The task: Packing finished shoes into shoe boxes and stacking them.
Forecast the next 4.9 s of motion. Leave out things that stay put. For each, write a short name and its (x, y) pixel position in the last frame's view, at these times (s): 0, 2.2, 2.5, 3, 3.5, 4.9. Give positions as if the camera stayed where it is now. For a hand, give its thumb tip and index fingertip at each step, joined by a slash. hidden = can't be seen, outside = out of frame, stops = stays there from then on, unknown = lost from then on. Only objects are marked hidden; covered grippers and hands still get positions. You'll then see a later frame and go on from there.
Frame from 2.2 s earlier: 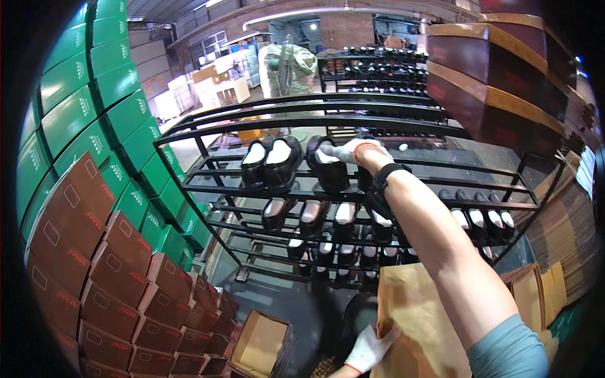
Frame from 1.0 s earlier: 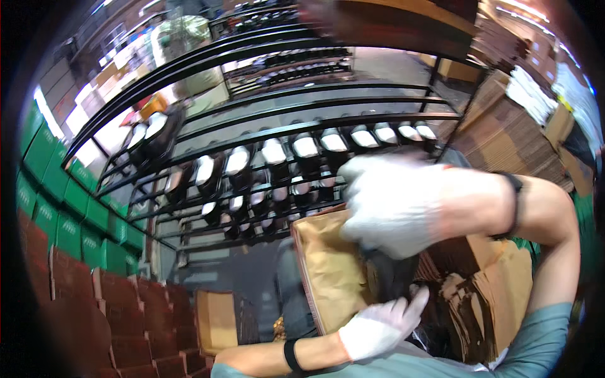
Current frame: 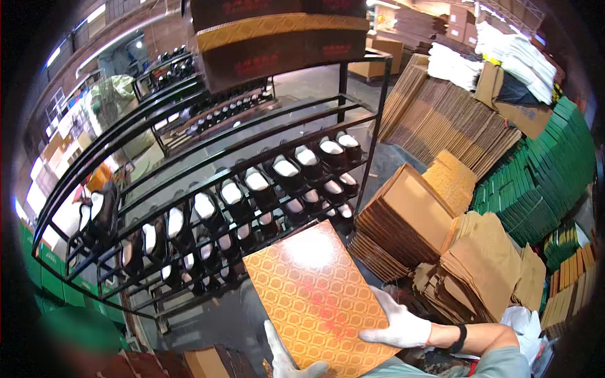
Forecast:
black leather shoe: (104, 214) (104, 214) (104, 214) (104, 214) (98, 224) (298, 280)
brown wrapping paper sheet: hidden (470, 255) (479, 255) (392, 263) (312, 285) (305, 316)
brown shoe box: (206, 364) (210, 363) (185, 325) (303, 303) hidden (313, 304)
left hand: (297, 342)/(277, 320) outside/(231, 377) (226, 352)/(213, 351) (339, 321)/(316, 276) (294, 302)/(286, 302) (356, 333)/(350, 309)
right hand: (372, 329)/(378, 286) (470, 275)/(473, 277) (481, 268)/(480, 272) (360, 248)/(356, 252) (81, 216)/(97, 193) (315, 251)/(283, 246)

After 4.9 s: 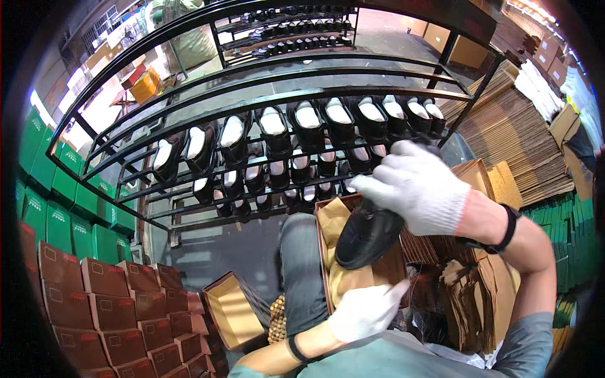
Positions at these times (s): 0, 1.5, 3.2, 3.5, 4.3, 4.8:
black leather shoe: (371, 230) (396, 256) hidden hidden hidden hidden
brown wrapping paper sheet: (348, 269) (362, 277) hidden hidden hidden hidden
brown shoe box: (361, 260) (378, 254) (376, 271) (382, 270) (347, 226) hidden
gold patterned box lid: hidden (474, 203) (375, 264) (378, 261) (343, 212) hidden
left hand: (392, 303)/(397, 276) (376, 253)/(370, 224) (353, 309)/(332, 273) (358, 263)/(335, 224) (315, 208)/(310, 198) unknown
right hand: (397, 204)/(371, 187) (472, 248)/(477, 239) (427, 289)/(435, 275) (410, 263)/(419, 218) (377, 260)/(383, 223) unknown

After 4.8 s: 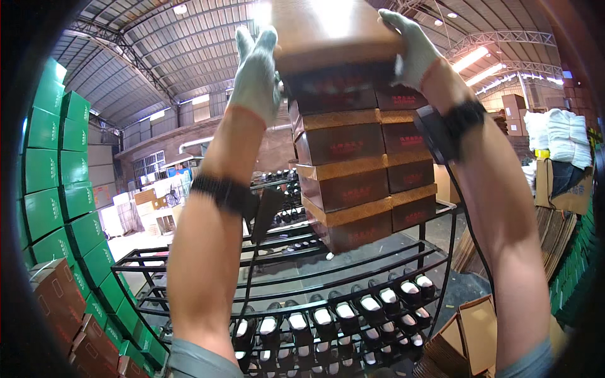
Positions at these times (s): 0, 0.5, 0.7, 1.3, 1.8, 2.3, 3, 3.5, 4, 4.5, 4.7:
black leather shoe: (410, 292) (410, 292) (410, 292) (410, 292) (410, 292) (410, 292) (408, 311) hidden hidden hidden hidden
black leather shoe: (425, 286) (425, 286) (425, 286) (425, 286) (425, 286) (425, 286) (423, 308) (376, 360) outside hidden hidden
brown wrapping paper sheet: hidden hidden hidden (519, 345) (482, 366) outside outside outside outside hidden hidden
brown shoe box: (336, 66) (313, 71) hidden hidden hidden hidden hidden hidden hidden hidden hidden
gold patterned box lid: (478, 335) (478, 335) (478, 335) (478, 335) (478, 335) (478, 335) (478, 335) (478, 335) (476, 331) outside outside
left hand: (284, 44)/(267, 39) (302, 89)/(290, 82) (237, 305)/(227, 291) outside outside outside outside outside outside/(357, 377) outside outside
right hand: (389, 27)/(370, 14) (395, 264)/(390, 250) (501, 317)/(501, 308) (510, 367)/(512, 367) (480, 351)/(478, 354) (390, 307)/(397, 298) (417, 309)/(417, 313) (401, 374)/(390, 348) (444, 358)/(450, 337) outside outside/(403, 363)

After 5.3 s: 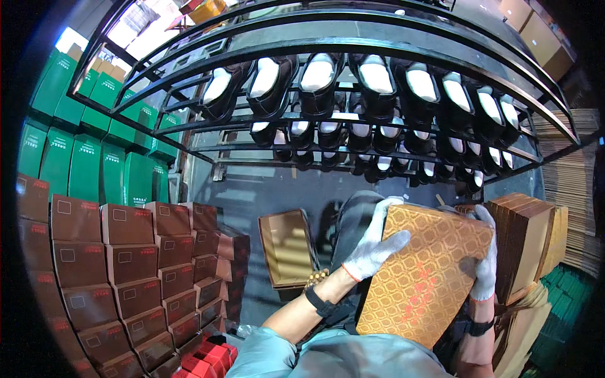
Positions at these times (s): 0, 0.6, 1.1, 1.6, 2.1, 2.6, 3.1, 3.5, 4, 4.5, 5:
black leather shoe: (489, 112) (489, 112) (489, 112) (489, 112) (477, 107) hidden hidden hidden hidden hidden hidden
black leather shoe: (510, 118) (510, 118) (510, 118) (510, 118) (496, 111) (541, 218) (501, 268) (465, 277) (465, 277) (465, 277) hidden
brown wrapping paper sheet: hidden (538, 333) (528, 338) (550, 334) (421, 252) (403, 245) (416, 267) (413, 306) (405, 276) (405, 276) hidden
brown shoe box: (423, 282) (404, 272) (404, 272) hidden hidden hidden hidden hidden hidden hidden hidden
brown shoe box: (287, 249) (294, 232) (408, 250) (481, 300) (426, 328) (384, 341) (434, 279) (445, 290) (439, 273) (432, 275) (440, 300)
gold patterned box lid: (423, 274) (405, 268) (405, 268) hidden hidden hidden hidden hidden hidden hidden hidden
gold patterned box lid: (531, 250) (531, 250) (531, 250) (531, 250) (531, 250) (531, 250) (531, 250) (531, 250) (536, 246) (538, 248) (451, 301)
left hand: (410, 237)/(400, 203) (333, 204)/(328, 189) (356, 307)/(371, 297) (511, 349)/(525, 305) (355, 248)/(355, 242) (311, 240)/(322, 232) (460, 330)/(450, 285) (449, 286)/(478, 250) (410, 283)/(426, 245) (397, 326)/(372, 265) (404, 352)/(387, 287)
right hand: (479, 261)/(477, 209) (483, 266)/(487, 251) (511, 339)/(509, 341) (549, 303)/(548, 293) (482, 107)/(494, 102) (550, 246)/(536, 232) (544, 293)/(564, 253) (511, 248)/(525, 224) (509, 286)/(517, 280) (518, 284)/(525, 281) (451, 346)/(485, 304)

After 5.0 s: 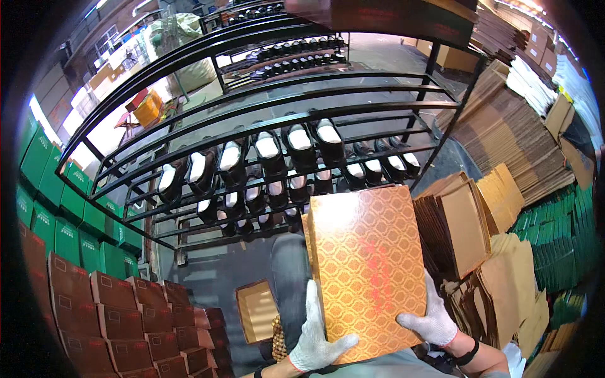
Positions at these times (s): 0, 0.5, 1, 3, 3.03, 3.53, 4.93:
brown wrapping paper sheet: hidden hidden hidden hidden hidden (510, 282) (306, 273)
brown shoe box: (364, 281) (370, 267) (365, 259) hidden hidden hidden hidden
brown shoe box: (257, 311) (257, 311) (257, 311) (270, 312) (275, 311) (260, 299) (247, 289)
gold patterned box lid: (367, 274) (369, 259) (369, 253) hidden hidden hidden hidden
left hand: (354, 331)/(309, 282) (335, 219)/(316, 197) (306, 197)/(298, 179) (286, 309)/(284, 309) (303, 317)/(306, 316) (277, 299)/(277, 289) (271, 291)/(274, 289)
right hand: (405, 315)/(421, 271) (402, 228)/(404, 185) (403, 258)/(405, 205) (480, 223)/(483, 206) (487, 238)/(494, 219) (494, 294)/(497, 294) (303, 148)/(320, 142)

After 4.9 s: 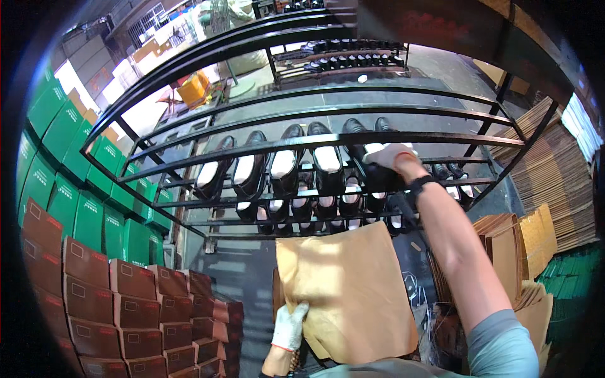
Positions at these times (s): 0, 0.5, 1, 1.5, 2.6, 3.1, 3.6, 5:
black leather shoe: (364, 156) (369, 309) hidden hidden hidden hidden hidden hidden
black leather shoe: (392, 156) (425, 264) (404, 319) (408, 289) hidden hidden hidden hidden
brown wrapping paper sheet: (345, 293) (362, 313) (364, 302) (376, 308) hidden hidden hidden hidden
brown wrapping paper sheet: hidden hidden hidden hidden hidden hidden (496, 326) (492, 299)
brown shoe box: (280, 298) (323, 303) (385, 303) (389, 298) (369, 282) hidden hidden hidden
brown shoe box: hidden (288, 299) (288, 299) (288, 299) (288, 299) (288, 299) (285, 289) (393, 305)
gold patterned box lid: (510, 268) (510, 268) (510, 268) (517, 259) (373, 274) hidden hidden hidden
left hand: (305, 306)/(308, 303) (346, 318)/(344, 300) (394, 329)/(399, 320) (374, 305)/(363, 276) (328, 261)/(320, 233) unknown
right hand: (367, 160)/(384, 154) (439, 293)/(438, 269) (380, 294)/(369, 283) (511, 299)/(526, 284) (411, 337)/(421, 279) unknown

